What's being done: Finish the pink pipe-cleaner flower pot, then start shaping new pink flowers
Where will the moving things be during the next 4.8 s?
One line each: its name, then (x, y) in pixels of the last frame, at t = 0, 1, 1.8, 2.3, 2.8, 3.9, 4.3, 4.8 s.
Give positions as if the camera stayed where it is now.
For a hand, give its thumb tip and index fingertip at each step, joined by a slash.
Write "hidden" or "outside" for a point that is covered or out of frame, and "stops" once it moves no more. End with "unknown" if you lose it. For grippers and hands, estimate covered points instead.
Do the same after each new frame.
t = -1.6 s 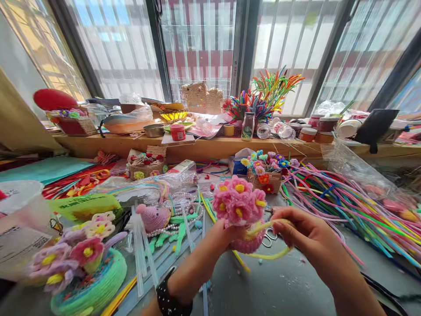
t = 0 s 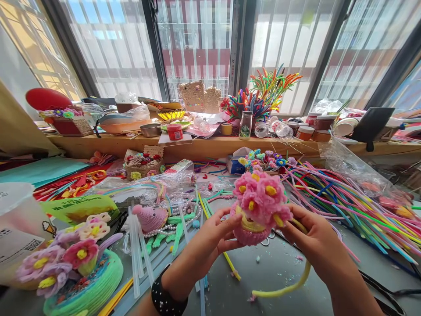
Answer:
pink pipe-cleaner flower pot: (257, 209) (253, 213) (248, 216) (242, 219) (242, 217) (251, 209) (256, 208) (255, 206)
yellow pipe cleaner: (308, 262) (306, 267) (304, 273) (300, 278) (299, 278) (293, 255) (293, 255) (293, 258)
left hand: (243, 214)/(246, 209) (253, 230)/(249, 215) (242, 217)/(247, 214) (244, 224)/(248, 221) (247, 224)/(251, 220) (248, 224)/(244, 213) (248, 222)/(244, 210) (246, 216)/(244, 208)
right hand: (272, 219)/(270, 222) (268, 222)/(268, 229) (265, 223)/(264, 230) (259, 226)/(258, 232) (260, 225)/(258, 230) (263, 216)/(262, 223) (266, 217)/(267, 226) (265, 213)/(263, 218)

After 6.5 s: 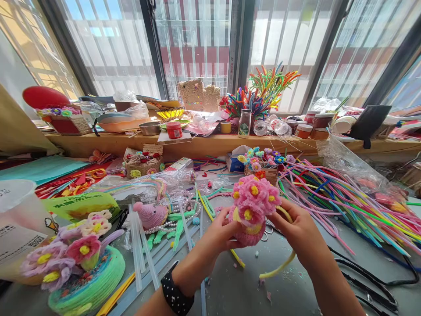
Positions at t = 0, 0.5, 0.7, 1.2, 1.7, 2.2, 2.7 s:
left hand: (250, 221)/(245, 210) (251, 224)/(247, 211) (246, 215)/(245, 211) (245, 214)/(254, 209) (243, 211)/(247, 206) (246, 215)/(249, 202) (247, 213)/(253, 206)
right hand: (261, 211)/(258, 209) (267, 214)/(262, 209) (266, 211)/(267, 216) (262, 212)/(258, 214) (259, 210)/(255, 208) (257, 211)/(260, 220) (260, 209)/(255, 211)

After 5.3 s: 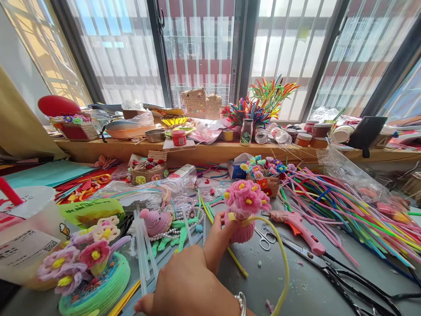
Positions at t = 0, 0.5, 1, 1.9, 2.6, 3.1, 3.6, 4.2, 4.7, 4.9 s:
pink pipe-cleaner flower pot: (243, 210) (238, 205) (224, 196) (237, 203) (236, 202) (251, 218) (250, 210) (240, 206) (232, 201) (228, 199)
yellow pipe cleaner: (285, 257) (285, 252) (267, 230) (270, 263) (309, 248) (320, 260) (311, 257) (280, 263) (230, 259) (237, 265)
left hand: (239, 216)/(233, 213) (236, 211)/(235, 209) (224, 202)/(225, 198) (238, 210)/(235, 201) (238, 209)/(232, 199) (242, 225)/(243, 215) (248, 226)/(243, 210) (232, 213)/(241, 207) (229, 209)/(238, 207) (225, 204)/(234, 203)
right hand: outside/(168, 292) (167, 283)/(168, 274) (238, 213)/(238, 217) (250, 207)/(247, 205) (250, 208)/(248, 208) (255, 224)/(254, 226) (255, 220)/(253, 220) (246, 222)/(247, 222) (245, 227)/(241, 225) (265, 205)/(259, 198)

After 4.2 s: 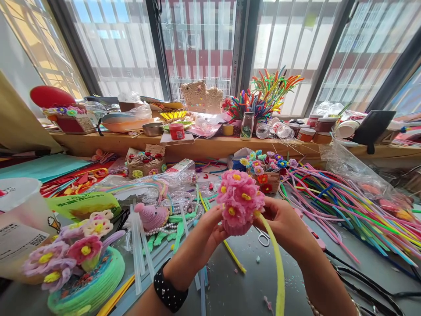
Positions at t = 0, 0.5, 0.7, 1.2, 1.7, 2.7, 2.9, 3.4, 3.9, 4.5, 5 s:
pink pipe-cleaner flower pot: (238, 202) (230, 197) (226, 194) (211, 187) (211, 186) (228, 196) (230, 197) stops
yellow pipe cleaner: (279, 262) (226, 257) (233, 263) (219, 238) (214, 240) (234, 261) (234, 265) (232, 268) stops
pink hot glue gun: (316, 238) (316, 238) (305, 228) (292, 216) (293, 213) (290, 186) (285, 188) (282, 190) (283, 190) (285, 188) (288, 187)
left hand: (230, 209)/(239, 203) (226, 205)/(236, 203) (222, 200)/(232, 198) (214, 198)/(219, 191) (214, 196)/(220, 188) (226, 199)/(235, 197) (226, 201)/(235, 199) (228, 204)/(237, 204) stops
right hand: (243, 219)/(245, 218) (243, 223)/(239, 221) (264, 201)/(258, 193) (290, 222)/(297, 227) (292, 217)/(288, 219) (284, 198)/(293, 190) (283, 201)/(288, 192) (282, 202)/(284, 195) (287, 201)/(286, 192) (292, 201)/(289, 190) (295, 200)/(294, 190)

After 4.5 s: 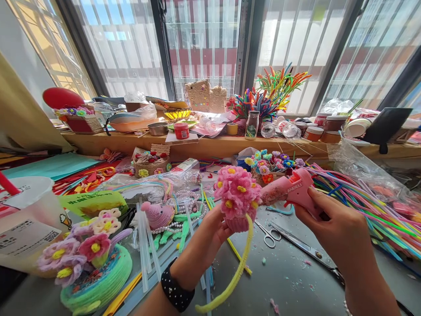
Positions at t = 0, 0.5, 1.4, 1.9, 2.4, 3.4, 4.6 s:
right hand: (300, 202)/(297, 191) (303, 202)/(302, 190) (293, 202)/(298, 190) (303, 201)/(302, 189) (301, 199)/(303, 187) (292, 199)/(298, 187) (301, 200)/(297, 189)

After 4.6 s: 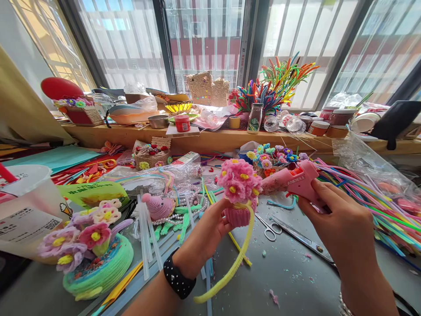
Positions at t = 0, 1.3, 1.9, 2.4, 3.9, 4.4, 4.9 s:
pink pipe-cleaner flower pot: (239, 191) (229, 185) (231, 184) (235, 187) (253, 209) (255, 198) (251, 184)
yellow pipe cleaner: (238, 262) (231, 255) (236, 255) (260, 255) (328, 142) (304, 142) (317, 150)
pink hot glue gun: (297, 180) (304, 188) (293, 213) (335, 241) stops
left hand: (236, 198)/(243, 198) (225, 193)/(234, 190) (227, 192)/(234, 190) (230, 192)/(238, 193) (242, 209)/(253, 202) (242, 205)/(255, 198) (237, 197)/(249, 197)
right hand: (305, 194)/(300, 182) (302, 197)/(310, 197) (293, 204)/(293, 201) (254, 213)/(248, 211) (271, 198)/(266, 206) (274, 194)/(266, 196) (271, 190)/(267, 190)

